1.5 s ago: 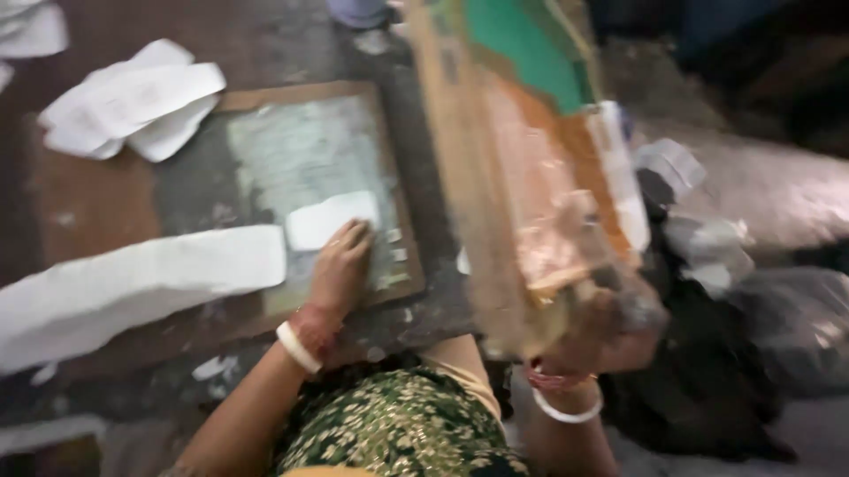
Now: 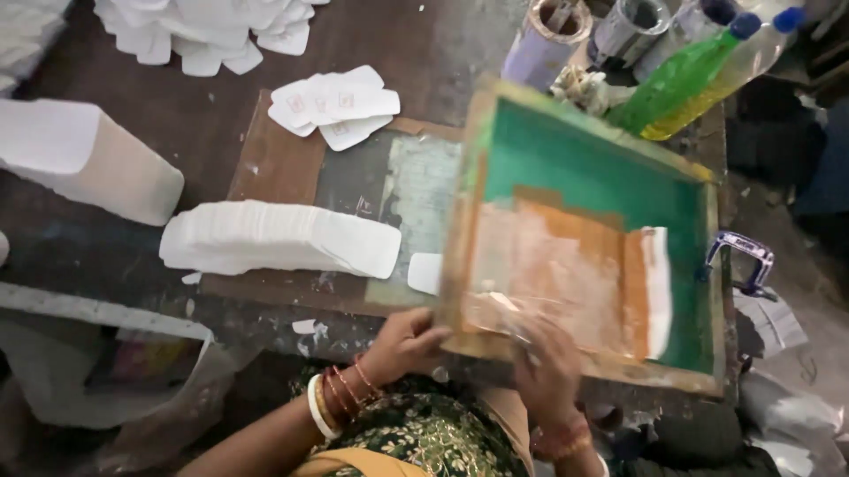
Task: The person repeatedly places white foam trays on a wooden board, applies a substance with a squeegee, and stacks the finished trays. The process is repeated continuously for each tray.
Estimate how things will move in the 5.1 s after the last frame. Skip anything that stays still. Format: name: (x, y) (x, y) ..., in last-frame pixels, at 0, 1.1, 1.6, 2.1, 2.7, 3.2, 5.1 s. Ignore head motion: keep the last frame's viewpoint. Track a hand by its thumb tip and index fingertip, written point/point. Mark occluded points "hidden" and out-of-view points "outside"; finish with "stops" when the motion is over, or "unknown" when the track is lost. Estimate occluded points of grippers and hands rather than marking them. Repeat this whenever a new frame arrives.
wooden screen printing frame with green mesh: (586, 238) (650, 196) (678, 186) (692, 201) (688, 238) (577, 231) (658, 216)
small squeegee: (511, 322) (702, 335) (752, 324) (757, 337) (760, 363) (502, 319) (735, 333)
flat white foam piece: (427, 273) (450, 282) (325, 47) (330, 76) stops
flat white foam piece: hidden hidden (363, 241) (420, 266) (444, 278) (424, 273) (423, 205)
left hand: (453, 345)/(445, 342) (431, 268)/(424, 256) (387, 280)/(385, 258) (430, 307)/(439, 289) (465, 318)/(474, 309) (444, 345)/(448, 345) (403, 224)/(398, 216)
right hand: (528, 326)/(535, 314) (616, 379)/(623, 369) (604, 424)/(612, 418) (671, 444)/(684, 440) (752, 417)/(773, 420) (516, 331)/(526, 316) (745, 432)/(770, 428)

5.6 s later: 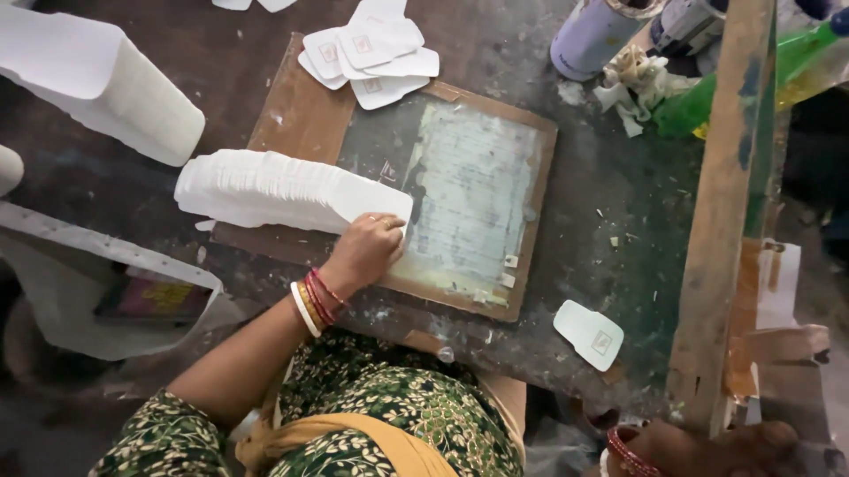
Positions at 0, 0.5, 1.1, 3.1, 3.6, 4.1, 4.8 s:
wooden screen printing frame with green mesh: (733, 219) (744, 222) (701, 199) hidden hidden hidden (718, 221)
small squeegee: (793, 356) (800, 362) (701, 344) hidden hidden hidden (760, 347)
flat white foam piece: (374, 205) (471, 236) (392, 3) stops
flat white foam piece: hidden hidden hidden (379, 215) (382, 215) (453, 231) (462, 253)
left hand: (405, 250)/(402, 244) (484, 280)/(495, 271) (484, 319)/(496, 312) (406, 272)/(413, 249) (402, 260)/(407, 242) (467, 277)/(470, 268) (475, 300)/(490, 294)

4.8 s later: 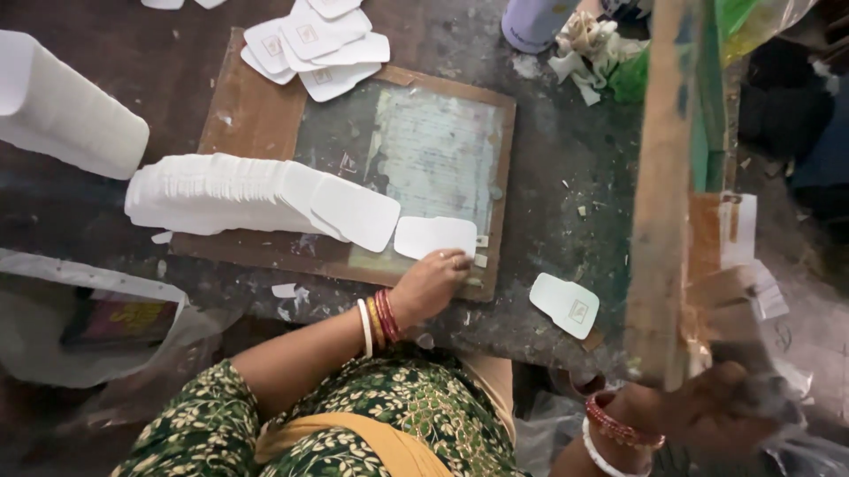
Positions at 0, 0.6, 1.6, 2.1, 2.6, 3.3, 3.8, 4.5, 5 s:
wooden screen printing frame with green mesh: (683, 186) (574, 211) (590, 182) hidden hidden (677, 178) (584, 193) (565, 213) (610, 175)
small squeegee: (730, 305) (498, 277) (542, 293) hidden hidden (722, 324) (497, 285) (465, 273) (587, 295)
flat white foam piece: (435, 238) (412, 231) (412, 231) (373, 107) (311, 28) stops
flat white foam piece: (356, 213) (356, 213) (356, 213) (356, 213) (364, 213) (441, 236) (418, 229) (418, 229) (452, 246)
left hand: (457, 285)/(471, 278) (431, 313)/(400, 299) (449, 310)/(450, 292) (373, 154)/(364, 146) (396, 256)/(392, 247) (457, 278)/(473, 263) (439, 315)/(444, 306) (424, 308)/(402, 295) (427, 225)/(425, 208)
right hand: (722, 369)/(745, 370) (499, 281)/(505, 267) (530, 309)/(537, 298) unknown

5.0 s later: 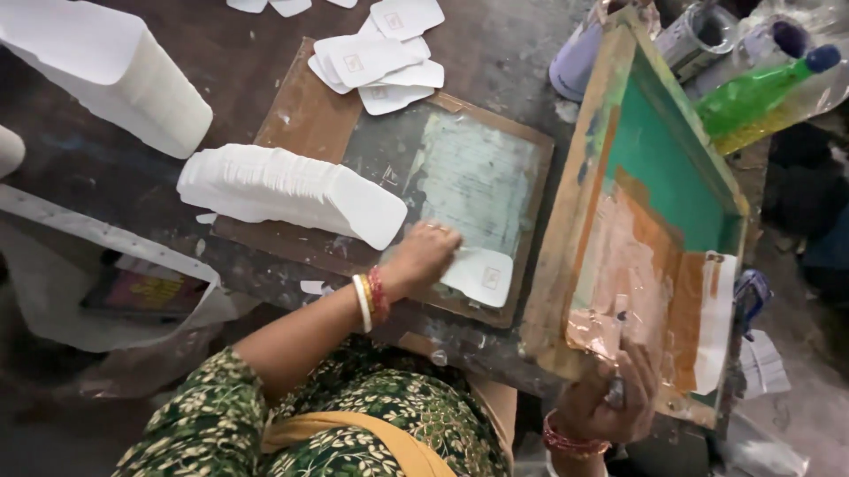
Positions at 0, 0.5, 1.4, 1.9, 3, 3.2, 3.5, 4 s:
wooden screen printing frame with green mesh: (643, 225) (662, 222) (696, 217) (698, 230) (584, 254) (586, 262) (586, 257) (611, 236)
small squeegee: (610, 338) (645, 350) (719, 375) (719, 373) (491, 318) (494, 277) (484, 278) (575, 337)
flat white foam piece: (476, 274) (345, 69) stops
flat white foam piece: hidden (381, 216) (425, 255) (467, 266) (440, 257) (440, 257) (440, 257) (464, 274)
left hand: (453, 251)/(453, 234) (392, 258)/(398, 238) (439, 286)/(450, 276) (480, 309)/(497, 296) (446, 339)/(421, 318) (444, 342)/(417, 323) (440, 339)/(416, 320) (452, 297)/(456, 264)

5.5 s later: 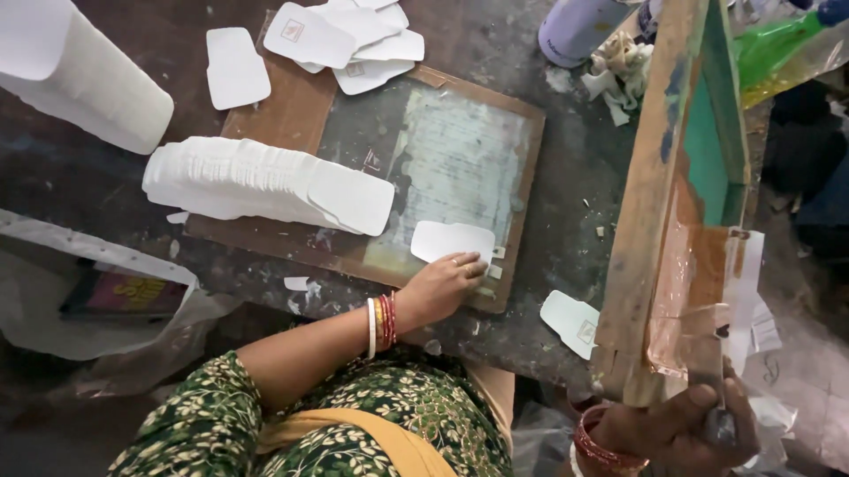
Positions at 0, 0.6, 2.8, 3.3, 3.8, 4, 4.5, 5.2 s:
wooden screen printing frame with green mesh: (677, 199) (579, 228) hidden hidden (714, 196) (709, 196) (707, 201) (584, 232)
small squeegee: (706, 347) (490, 279) hidden hidden (734, 352) (725, 347) (728, 352) (495, 255)
flat white foam piece: (237, 68) (237, 68) outside (274, 46) stops
flat white foam piece: (452, 242) (366, 47) stops
flat white foam piece: hidden hidden (374, 202) (377, 196) (379, 191) (429, 224) (456, 241) (432, 238)
left hand: (469, 284)/(483, 273) (447, 315)/(428, 306) outside/(227, 2) (406, 239)/(401, 216) (408, 238)/(402, 228) (438, 263)/(444, 256) (470, 284)/(479, 279) (432, 307)/(411, 304)
right hand: (715, 391)/(734, 393) (505, 284)/(506, 271) unknown

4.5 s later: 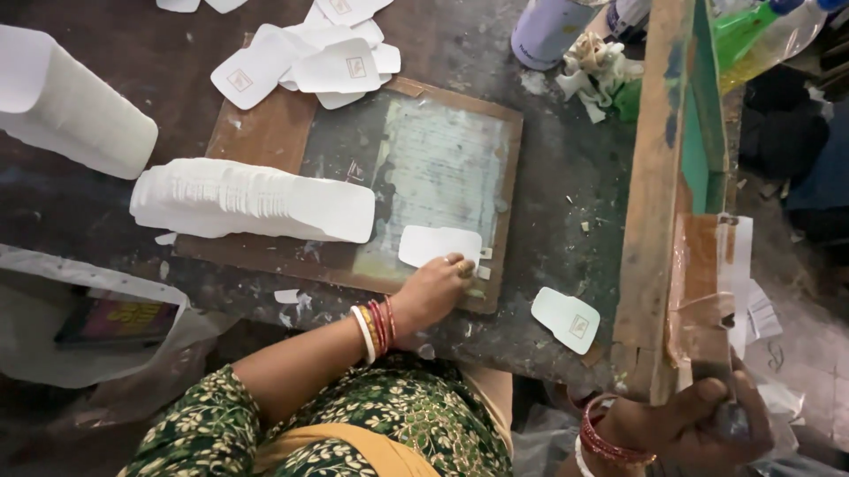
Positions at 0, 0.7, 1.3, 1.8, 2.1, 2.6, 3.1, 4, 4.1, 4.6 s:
wooden screen printing frame with green mesh: (677, 192) (565, 230) (580, 218) (639, 179) (646, 179) (668, 180) (663, 196) (564, 218) stops
small squeegee: (710, 338) (480, 259) (492, 302) (640, 312) (656, 316) (667, 317) (686, 324) (469, 283) (470, 259) (477, 301)
flat white foam piece: (440, 248) (412, 247) (412, 247) (441, 247) (283, 55) (272, 59) stops
flat white foam piece: hidden hidden hidden hidden hidden (356, 205) (446, 225) (413, 243) stops
left hand: (459, 289)/(467, 284) (423, 315)/(402, 314) (438, 324)/(427, 315) (417, 214)/(414, 210) (364, 204)/(348, 192) (386, 233)/(385, 229) (460, 267)/(472, 254) (434, 319)/(414, 312) (425, 325)/(397, 313) (432, 331)/(413, 320)
right hand: (718, 387)/(740, 386) (481, 259)/(480, 248) (489, 318)/(490, 304) (645, 351)/(659, 348) (667, 365)/(675, 353) (668, 360)/(677, 359) (699, 371)/(715, 371) (481, 287)/(478, 270) (474, 263)/(473, 256) (477, 322)/(478, 304)

